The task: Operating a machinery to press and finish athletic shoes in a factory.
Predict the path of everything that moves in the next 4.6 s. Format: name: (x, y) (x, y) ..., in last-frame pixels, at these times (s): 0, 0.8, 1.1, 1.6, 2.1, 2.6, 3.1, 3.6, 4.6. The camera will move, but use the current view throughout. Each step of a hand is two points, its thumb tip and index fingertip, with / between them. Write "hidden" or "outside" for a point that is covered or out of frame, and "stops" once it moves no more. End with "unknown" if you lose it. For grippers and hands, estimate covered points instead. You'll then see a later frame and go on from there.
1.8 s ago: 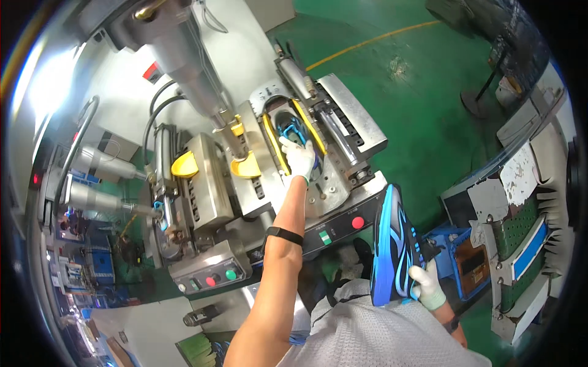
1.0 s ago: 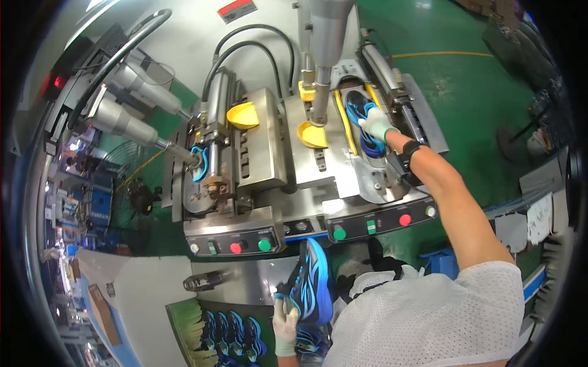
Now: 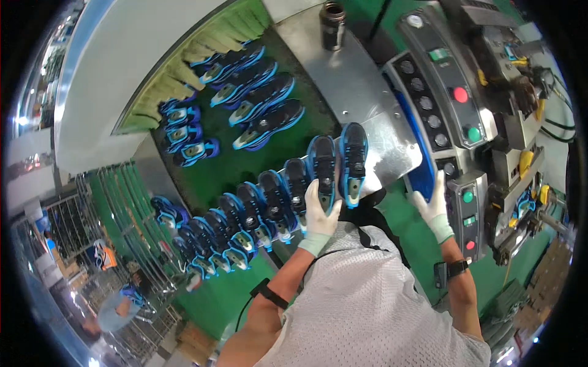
black and blue sneaker: (353, 162) (435, 256) (410, 349) outside (427, 363) stops
black and blue sneaker: (321, 170) (420, 212) (428, 322) (423, 360) hidden hidden hidden hidden hidden
black and blue sneaker: (271, 124) (271, 124) (271, 124) (271, 124) (271, 124) (281, 124) (375, 135) (501, 181) (507, 195)
left hand: (340, 202)/(319, 181) (397, 236)/(407, 214) (416, 318)/(431, 312) (416, 355)/(431, 352) (362, 158)/(359, 150) (276, 140)/(268, 123) (359, 170)/(360, 117) (468, 87)/(460, 51) (492, 61)/(485, 35)
right hand: (416, 194)/(437, 171) (419, 260)/(414, 258) (399, 343)/(399, 341) outside (419, 261)/(427, 255) (413, 246)/(420, 242) (411, 169)/(395, 158) (497, 227)/(493, 184) (496, 232)/(499, 204)

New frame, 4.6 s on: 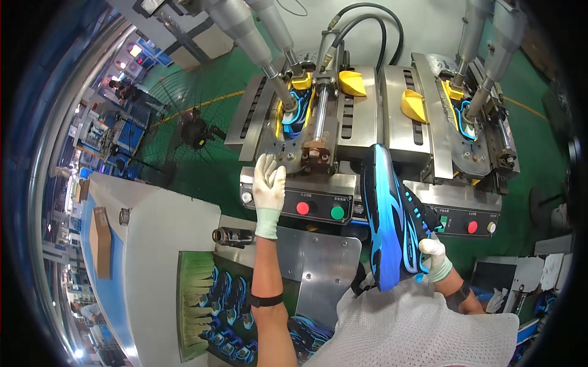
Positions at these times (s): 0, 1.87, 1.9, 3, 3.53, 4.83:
black and blue sneaker: (464, 117) (464, 117) (464, 117) (464, 117) (464, 117) (439, 134)
black and blue sneaker: (297, 110) (307, 313) (306, 318) (280, 315) stops
black and blue sneaker: (393, 218) (309, 127) (302, 135) (293, 114) stops
black and blue sneaker: (243, 353) (243, 353) (243, 353) (246, 353) (254, 339) (500, 248)
left hand: (282, 168)/(264, 155) (331, 326)/(324, 332) (331, 321)/(323, 328) (247, 350)/(242, 352) (238, 326)/(251, 323) (431, 133)/(429, 130)
right hand: (419, 247)/(406, 221) (305, 120)/(307, 119) (308, 115)/(312, 113) (391, 264)/(386, 241) (283, 346)/(268, 325) (490, 272)/(491, 257)

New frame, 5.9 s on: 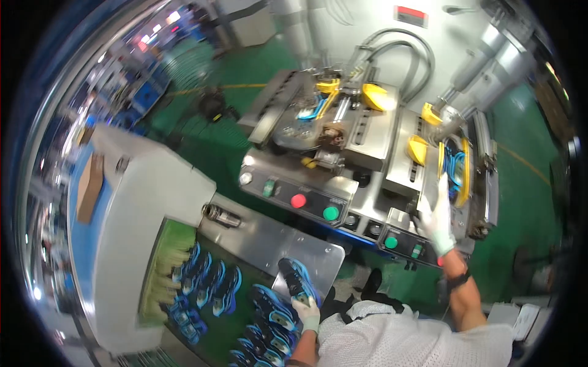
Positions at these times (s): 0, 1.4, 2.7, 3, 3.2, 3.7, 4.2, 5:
black and blue sneaker: (298, 283) (447, 334) (504, 360) (504, 360) (504, 360) (504, 360) hidden hidden
black and blue sneaker: (273, 306) (421, 296) hidden hidden hidden hidden hidden hidden
black and blue sneaker: (227, 290) (227, 290) (227, 290) (227, 290) (237, 283) (238, 301) (391, 222) (404, 199)
left hand: (311, 297)/(292, 296) (401, 321)/(406, 307) (226, 278)/(223, 277) (228, 284)/(217, 278) (241, 293)/(230, 285) (228, 299)/(231, 274) (292, 193)/(278, 171) (307, 118)/(293, 110)
right hand: (421, 202)/(440, 179) (428, 343)/(433, 337) (401, 304)/(405, 292) (401, 306)/(408, 298) (401, 310)/(409, 301) (283, 295)/(276, 301) (417, 255)/(400, 225) (416, 235)/(406, 214)

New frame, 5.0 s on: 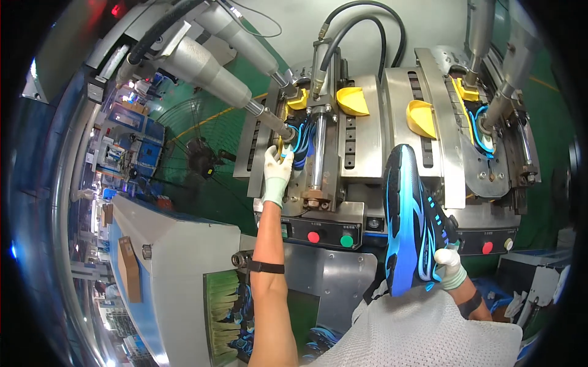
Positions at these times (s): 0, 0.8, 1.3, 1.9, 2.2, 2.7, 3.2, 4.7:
black and blue sneaker: (300, 142) (278, 220) (324, 325) (320, 324) (327, 322) stops
black and blue sneaker: (480, 128) (480, 128) (480, 128) (480, 128) (480, 128) (480, 128) (480, 128) (461, 140)
black and blue sneaker: (413, 220) (348, 197) (318, 135) (319, 131) (287, 142) stops
black and blue sneaker: (263, 361) (263, 361) (263, 361) (263, 361) (263, 361) (263, 361) (278, 358) (507, 274)
left hand: (291, 151)/(275, 145) (261, 238)/(266, 236) (325, 340)/(322, 344) (338, 326)/(318, 331) (331, 319)/(328, 318) (269, 361)/(263, 366) (264, 365)/(269, 364) (449, 137)/(443, 129)
right hand: (433, 254)/(421, 227) (371, 205)/(364, 196) (309, 134)/(312, 133) (311, 123)/(304, 112) (349, 234)/(328, 213) (395, 263)/(379, 244) (330, 329)/(322, 311) (501, 294)/(506, 276)

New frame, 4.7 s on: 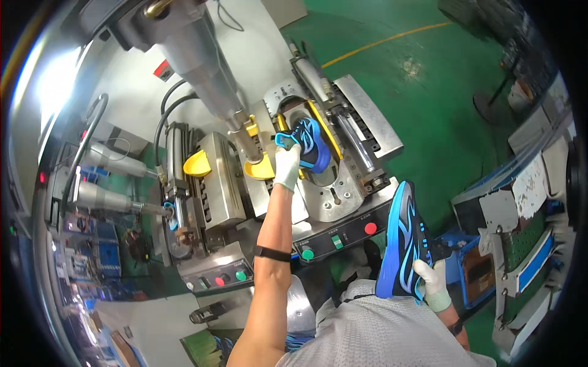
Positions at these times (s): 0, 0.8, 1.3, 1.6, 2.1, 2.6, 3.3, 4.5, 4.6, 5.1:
black and blue sneaker: (299, 341) (299, 341) (299, 341) (296, 344) (291, 324) (406, 278) (531, 207) hidden hidden hidden
black and blue sneaker: (307, 145) (294, 325) (284, 322) (290, 322) (295, 316) (441, 306) (540, 265) hidden hidden hidden
black and blue sneaker: (404, 243) (312, 144) (303, 140) stops
black and blue sneaker: (258, 357) (258, 357) (258, 357) (258, 357) (258, 357) hidden hidden (262, 353) (256, 357) (244, 346)
left hand: (294, 150)/(290, 145) (298, 336)/(285, 338) (308, 324)/(295, 331) (313, 347)/(299, 357) (301, 333)/(295, 336) (393, 316)/(392, 298) (522, 234)/(525, 207) (274, 353)/(266, 354) (265, 355)/(260, 355) outside/(195, 352)
right hand: (413, 263)/(415, 241) (307, 138)/(316, 130) (317, 250)/(296, 234) (311, 312)/(292, 293) (302, 322)/(304, 316) (433, 321)/(433, 316) (544, 263)/(551, 268) (350, 285)/(350, 272) (315, 298)/(314, 285) (254, 335)/(250, 329)

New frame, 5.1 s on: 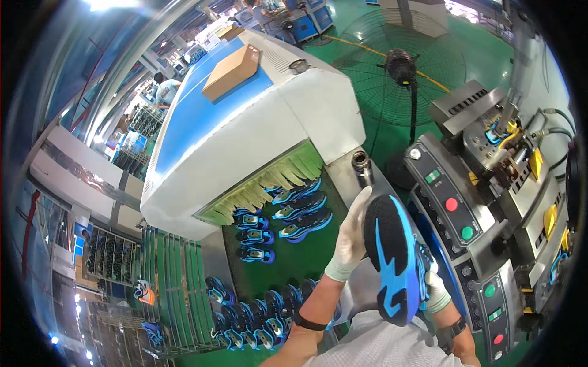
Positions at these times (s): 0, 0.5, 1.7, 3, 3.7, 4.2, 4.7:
black and blue sneaker: (497, 133) (497, 133) (489, 152) (350, 273) (343, 274) stops
black and blue sneaker: (397, 259) (480, 248) (501, 278) (493, 161) (497, 143) stops
black and blue sneaker: (256, 255) (256, 255) (256, 255) (256, 255) (256, 255) (256, 260) (298, 260)
left hand: (358, 229)/(372, 192) (467, 198)/(459, 172) (489, 155)/(484, 131) (356, 290)/(342, 284) (328, 272)/(317, 264) (257, 257)/(252, 254) (308, 264)/(309, 260)
right hand: (426, 273)/(413, 256) (491, 281)/(486, 258) (491, 310)/(498, 294) (496, 149)/(497, 151) (459, 238)/(466, 219) (428, 293)/(443, 272) (316, 288)/(325, 264)

